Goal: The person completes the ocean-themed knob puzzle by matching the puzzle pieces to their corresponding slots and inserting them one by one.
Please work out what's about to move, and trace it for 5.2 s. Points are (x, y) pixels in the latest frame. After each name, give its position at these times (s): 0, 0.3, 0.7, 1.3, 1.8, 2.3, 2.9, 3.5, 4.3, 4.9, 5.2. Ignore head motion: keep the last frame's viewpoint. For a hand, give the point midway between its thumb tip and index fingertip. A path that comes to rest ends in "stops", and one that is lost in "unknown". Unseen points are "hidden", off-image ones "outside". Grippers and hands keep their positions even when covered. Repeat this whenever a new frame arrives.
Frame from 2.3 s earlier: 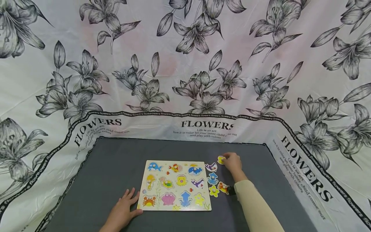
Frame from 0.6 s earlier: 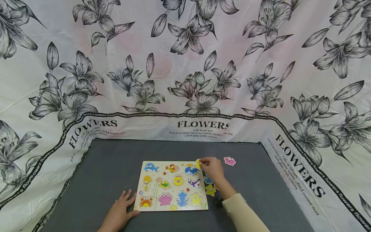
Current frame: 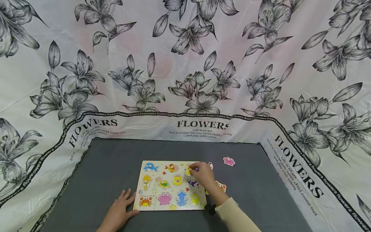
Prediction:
yellow octopus puzzle piece: (190, 170) (183, 173) (177, 179) stops
purple shark puzzle piece: (210, 166) (210, 166) (210, 166) (210, 166) (210, 166) (208, 166) (206, 167) (206, 165) (193, 179) (192, 182) (192, 181)
right hand: (192, 168) (186, 171) (180, 176) (178, 178) (186, 172) (204, 165) (210, 165) (210, 165) (198, 177) (195, 182) (195, 183)

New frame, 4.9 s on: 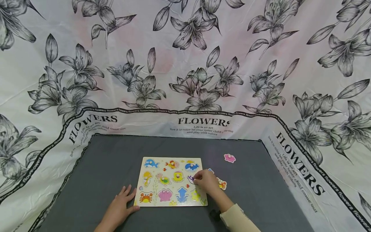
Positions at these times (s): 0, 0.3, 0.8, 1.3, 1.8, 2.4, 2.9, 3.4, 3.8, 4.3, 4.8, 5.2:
orange crab puzzle piece: (221, 184) (221, 184) (221, 184) (221, 184) (220, 183) (219, 180) (209, 175) (195, 176) (186, 177) (174, 180) (157, 186) (145, 193)
right hand: (196, 179) (196, 180) (202, 173) (219, 174) (222, 183) (221, 179) (212, 175) (197, 175) (189, 177) (176, 181) (160, 185) (150, 192)

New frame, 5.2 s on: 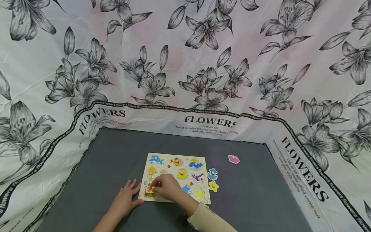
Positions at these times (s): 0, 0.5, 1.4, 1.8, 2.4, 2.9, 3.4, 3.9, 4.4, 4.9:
pink sea creature puzzle piece: (234, 159) (234, 159) (234, 159) (234, 159) (234, 159) (234, 159) (234, 159) (234, 158) (232, 160) (220, 160)
right hand: (155, 187) (151, 191) (157, 185) (172, 178) (198, 164) (214, 158) (231, 154) (235, 156) (234, 158) (222, 157)

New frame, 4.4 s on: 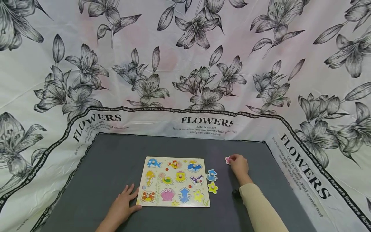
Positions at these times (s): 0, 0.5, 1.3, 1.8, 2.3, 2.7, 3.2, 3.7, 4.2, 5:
pink sea creature puzzle piece: (230, 160) (217, 161) (197, 169) (185, 176) (173, 185) (166, 193) stops
right hand: (232, 158) (220, 158) (198, 167) (186, 173) (174, 182) (168, 189) (166, 192) (166, 192) (183, 179) (214, 170)

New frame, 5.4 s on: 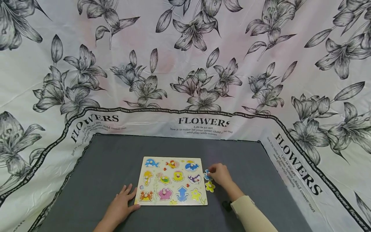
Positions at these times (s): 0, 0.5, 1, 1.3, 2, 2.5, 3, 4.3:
blue squid puzzle piece: (208, 175) (207, 172) (199, 175) (193, 179) (181, 193) stops
right hand: (210, 171) (210, 169) (201, 171) (195, 177) (184, 190) (183, 192) (186, 189) (213, 184)

